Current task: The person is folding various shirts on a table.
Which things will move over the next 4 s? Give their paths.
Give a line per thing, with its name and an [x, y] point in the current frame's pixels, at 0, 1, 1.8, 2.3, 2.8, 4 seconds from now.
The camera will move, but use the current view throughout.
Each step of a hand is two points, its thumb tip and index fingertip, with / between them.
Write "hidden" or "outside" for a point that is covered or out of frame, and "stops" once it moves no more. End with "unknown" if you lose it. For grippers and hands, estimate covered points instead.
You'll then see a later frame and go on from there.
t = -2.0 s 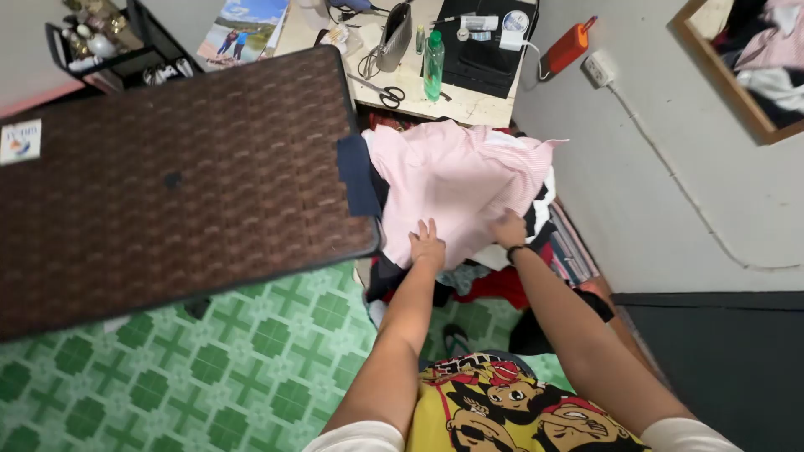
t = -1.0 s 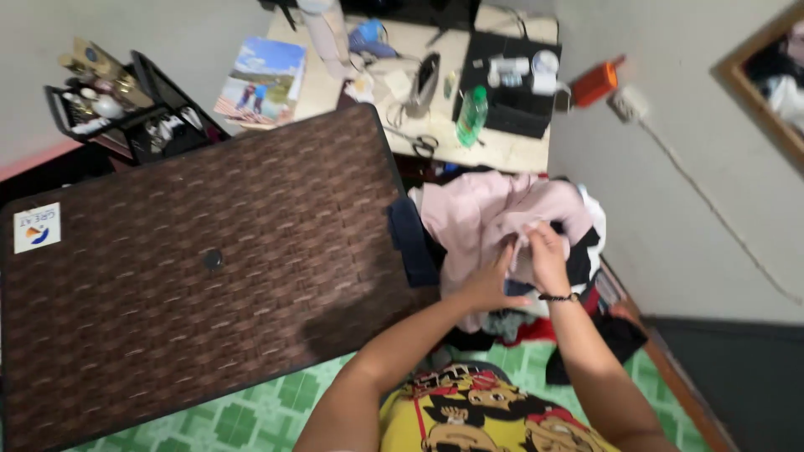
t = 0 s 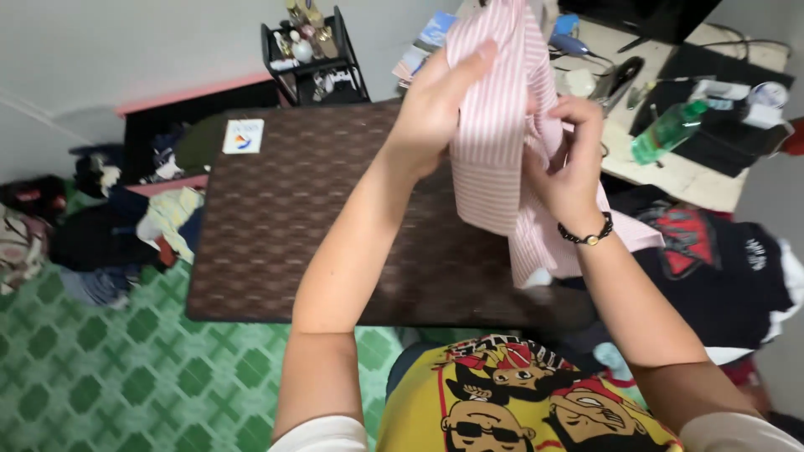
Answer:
pink striped collared shirt: [509, 144] [445, 150] [399, 147] [425, 111] [452, 73] [470, 201]
left hand: [479, 45]/[513, 43] [409, 80]/[436, 65] [314, 51]/[347, 35] unknown
right hand: [521, 150]/[557, 108] [469, 219]/[461, 223] [463, 171]/[447, 183] unknown

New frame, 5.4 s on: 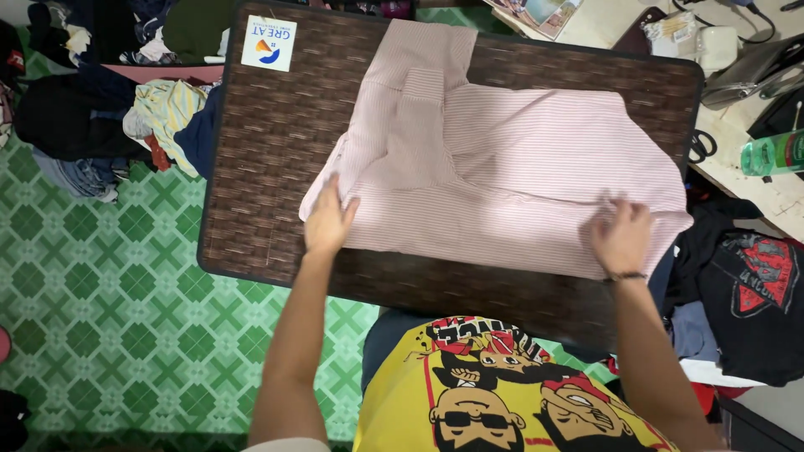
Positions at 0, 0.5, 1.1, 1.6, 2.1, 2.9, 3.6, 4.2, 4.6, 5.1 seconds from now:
pink striped collared shirt: [496, 176] [526, 202] [512, 194] [512, 189] [513, 186] [520, 179] [505, 187] [510, 182] [515, 179] [518, 197]
left hand: [359, 204]/[337, 177] [440, 184]/[426, 149] [439, 187]/[428, 153] [437, 187]/[434, 156] [433, 141]/[415, 117] [459, 86]/[469, 70] [425, 102]/[421, 92] [397, 232]/[400, 227] [437, 204]/[446, 183] [412, 126]/[387, 104]
right hand: [593, 219]/[611, 198] [475, 139]/[470, 129] [470, 128]/[466, 109] [464, 130]/[457, 104] [472, 114]/[478, 107] [484, 94]/[484, 90] [473, 122]/[480, 102] [456, 255]/[448, 248] [484, 216]/[483, 191] [625, 161]/[643, 148]

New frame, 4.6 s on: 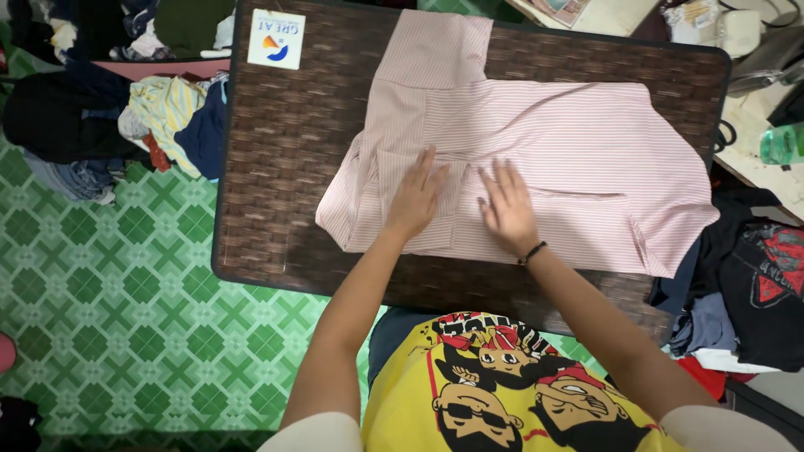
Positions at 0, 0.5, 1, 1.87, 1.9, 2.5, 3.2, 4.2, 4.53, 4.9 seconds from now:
pink striped collared shirt: [515, 163] [519, 181] [528, 178] [513, 194] [511, 198] stops
left hand: [433, 191]/[443, 169] [405, 109]/[378, 86] [382, 60]/[375, 69] [360, 149]/[358, 131] [359, 166]/[358, 148] [371, 172]/[370, 162] [377, 191]/[373, 194] [363, 160]/[358, 145] [355, 142]/[343, 140] [391, 177]/[381, 150]
right hand: [483, 203]/[482, 176] [631, 139]/[650, 124] [631, 99]/[639, 105] [641, 190]/[636, 180] [632, 203]/[625, 192] [442, 179]/[446, 167] [436, 200]/[440, 175] [675, 205]/[715, 201] [652, 207]/[688, 209] [638, 207]/[680, 214]

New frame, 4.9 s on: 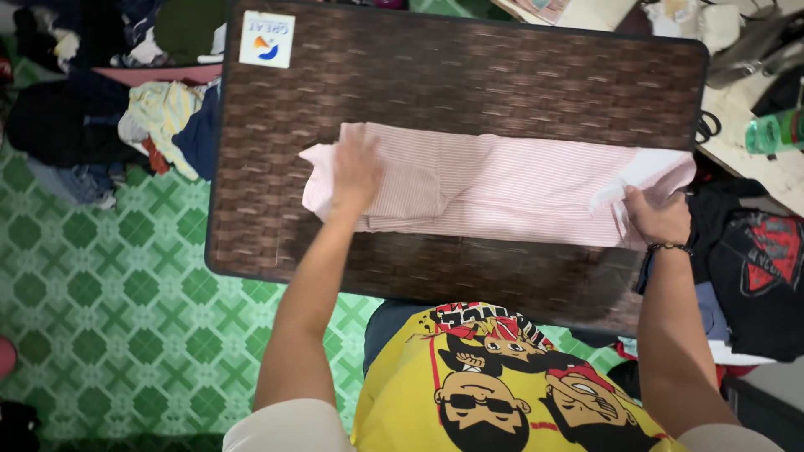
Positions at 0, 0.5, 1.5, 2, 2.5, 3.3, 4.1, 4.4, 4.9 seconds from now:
pink striped collared shirt: [496, 186] [458, 181] [402, 203] [406, 194] [424, 200] [417, 207] [422, 205] [417, 204] [418, 180]
left hand: [381, 161]/[371, 134] [386, 168]/[367, 146] [359, 196]/[340, 157] [361, 207]/[339, 171] [454, 167]/[448, 155] [393, 171]/[379, 170] [428, 211]/[416, 175] [405, 218]/[388, 194] [342, 129]/[400, 123]
right hand: [628, 192]/[671, 198] [571, 166]/[588, 142] [451, 206]/[459, 178] [454, 201]/[461, 174] [463, 204]/[470, 174] [463, 205]/[470, 175] [467, 199]/[490, 166] [471, 199]/[490, 177] [415, 248]/[373, 225]

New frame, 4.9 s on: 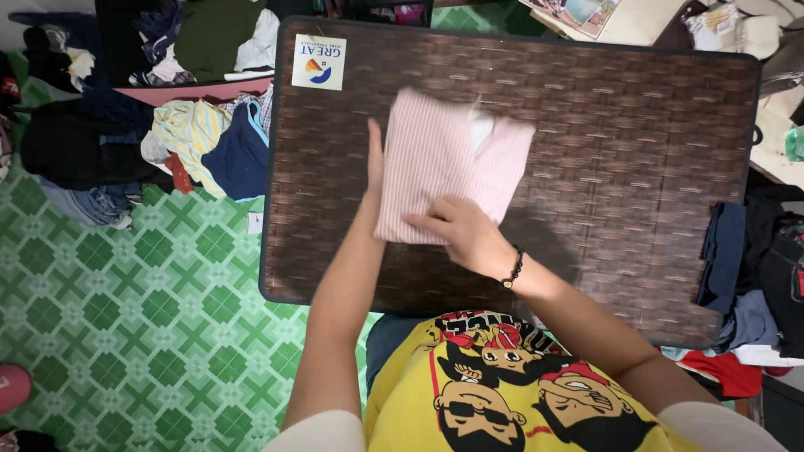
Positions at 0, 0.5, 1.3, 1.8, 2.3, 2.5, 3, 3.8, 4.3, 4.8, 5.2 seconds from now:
pink striped collared shirt: [450, 169] [432, 143] [431, 132] [449, 123] [451, 121] [448, 121] [391, 89] [358, 95] [351, 101] [317, 101] [317, 101]
black T-shirt with red graphic: [779, 257] [779, 257] [779, 257] [779, 257] [779, 257] [779, 257] [779, 257] [779, 257] [779, 257] [768, 244] [744, 253]
left hand: [371, 121]/[428, 113] [385, 143]/[376, 136] [408, 115]/[397, 83] [428, 57]/[422, 44] [442, 88]/[431, 56] [400, 96]/[384, 87] [346, 69]/[342, 73] [389, 139]/[385, 105] [395, 151]/[382, 118] [538, 242]/[555, 209] [555, 230]/[579, 204]
right hand: [449, 238]/[408, 215] [442, 232]/[423, 221] [462, 158]/[469, 123] [468, 99]/[467, 67] [477, 102]/[478, 73] [505, 113]/[519, 86] [437, 106]/[449, 67] [450, 186]/[463, 147] [645, 258]/[678, 237] [728, 293]/[757, 299] [713, 314]/[716, 323]

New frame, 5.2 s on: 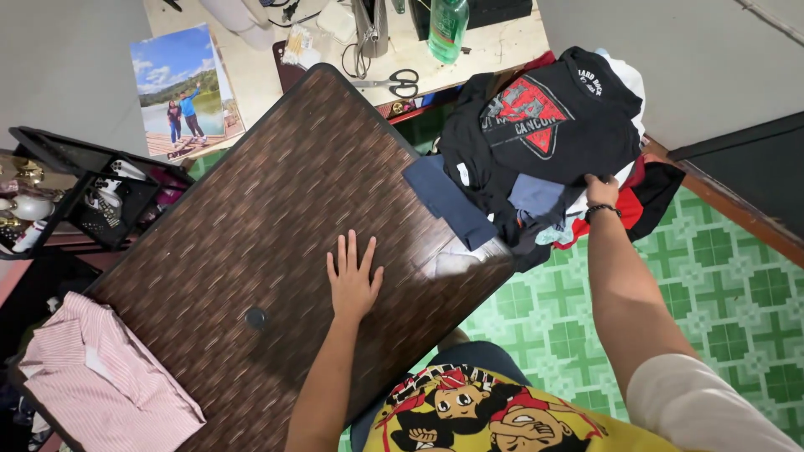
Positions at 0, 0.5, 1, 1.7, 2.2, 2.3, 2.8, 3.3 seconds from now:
black T-shirt with red graphic: [546, 119] [543, 104] [462, 199] [329, 188] [180, 161] [119, 154] [280, 223] [305, 212]
left hand: [380, 267]/[372, 237] [379, 260]/[370, 231] [401, 183]/[393, 128] [275, 267]/[276, 253] [11, 284]/outside outside [254, 347]/[247, 341] [218, 278]/[187, 279]
right hand: [588, 170]/[602, 170] [606, 125]/[625, 120] [448, 193]/[440, 178] [330, 100]/[308, 80] [302, 6]/outside outside [443, 175]/[427, 170] [391, 137]/[372, 120]

